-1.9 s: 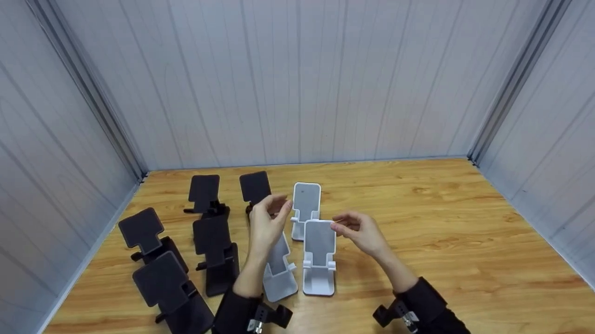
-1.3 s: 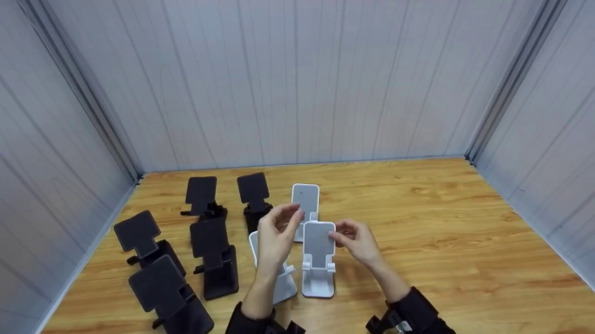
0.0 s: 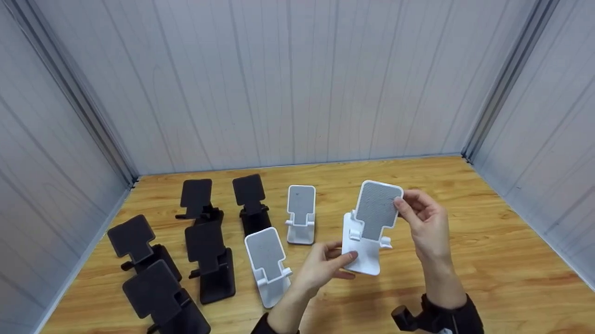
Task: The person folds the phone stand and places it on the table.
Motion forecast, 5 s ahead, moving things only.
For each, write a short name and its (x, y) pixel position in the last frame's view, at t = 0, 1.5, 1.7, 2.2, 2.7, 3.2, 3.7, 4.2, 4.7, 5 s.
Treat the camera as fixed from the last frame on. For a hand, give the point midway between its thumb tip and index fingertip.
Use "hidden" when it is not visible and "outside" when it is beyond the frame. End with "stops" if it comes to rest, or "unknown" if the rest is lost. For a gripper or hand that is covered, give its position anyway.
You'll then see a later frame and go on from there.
white folding phone stand: (370, 227) (360, 227) (362, 227) (361, 228) (358, 228) (357, 232) (355, 238) (349, 235) (345, 230) (347, 229)
left hand: (353, 247) (348, 247) (349, 247) (348, 247) (348, 247) (347, 249) (345, 249) (340, 243) (335, 239) (338, 237)
right hand: (390, 195) (361, 206) (364, 205) (369, 203) (365, 188) (369, 197) (367, 211) (351, 241) (340, 250) (351, 242)

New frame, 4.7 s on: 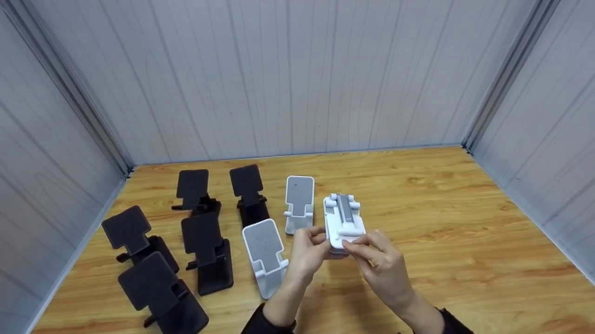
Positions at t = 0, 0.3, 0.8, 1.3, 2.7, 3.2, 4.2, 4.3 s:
white folding phone stand: (344, 222) (346, 221) (349, 221) (356, 219) (355, 204) (355, 197) (344, 208) (343, 209)
left hand: (334, 231) (337, 229) (338, 229) (339, 224) (330, 220) (267, 215) (257, 230) (260, 231)
right hand: (340, 243) (350, 234) (363, 205) (364, 206) (362, 194) (360, 189) (349, 202) (350, 203)

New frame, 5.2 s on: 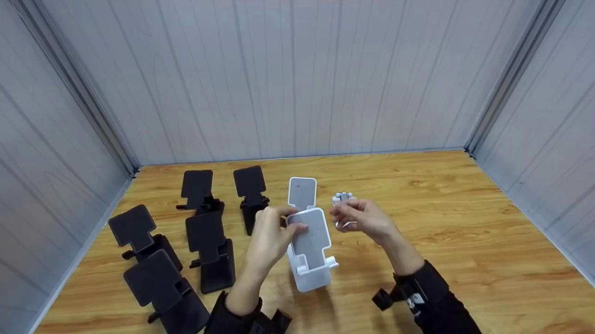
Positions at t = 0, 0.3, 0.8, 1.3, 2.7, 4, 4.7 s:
white folding phone stand: (311, 249) (314, 250) (327, 245) (343, 219) (342, 222) (339, 225) (331, 228)
left hand: (303, 218) (307, 219) (314, 208) (317, 224) (333, 244) (327, 241) (319, 236)
right hand: (328, 210) (318, 238) (329, 233) (349, 205) (348, 200) (351, 193) (338, 226)

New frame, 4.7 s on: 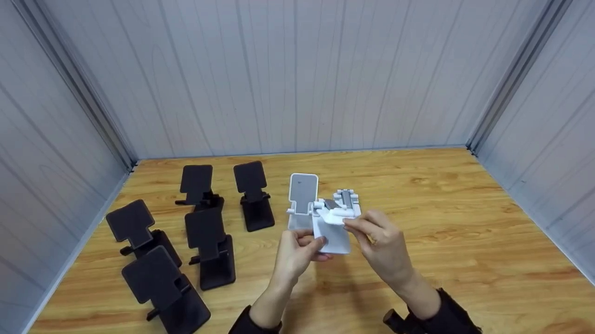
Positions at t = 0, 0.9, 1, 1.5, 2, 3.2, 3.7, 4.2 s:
white folding phone stand: (333, 225) (339, 222) (340, 221) (340, 221) (344, 219) (361, 204) (386, 195) (386, 199)
left hand: (320, 233) (324, 230) (324, 230) (324, 229) (328, 224) (313, 212) (294, 194) (293, 194)
right hand: (341, 224) (356, 206) (357, 201) (344, 209) (349, 207) (368, 194) (392, 186) (393, 190)

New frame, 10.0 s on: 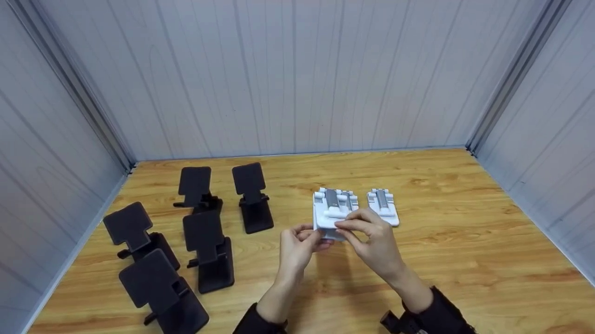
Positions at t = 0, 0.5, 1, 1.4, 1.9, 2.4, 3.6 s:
white folding phone stand: (330, 213) (334, 209) (339, 211) (341, 212) (341, 216) (363, 208) hidden
black folding phone stand: (253, 198) (253, 198) (253, 198) (253, 198) (253, 198) (253, 198) (265, 200)
left hand: (319, 226) (322, 225) (326, 227) (328, 222) (329, 228) (284, 187) (247, 184)
right hand: (333, 225) (353, 202) (351, 207) (353, 207) (352, 212) (375, 203) unknown

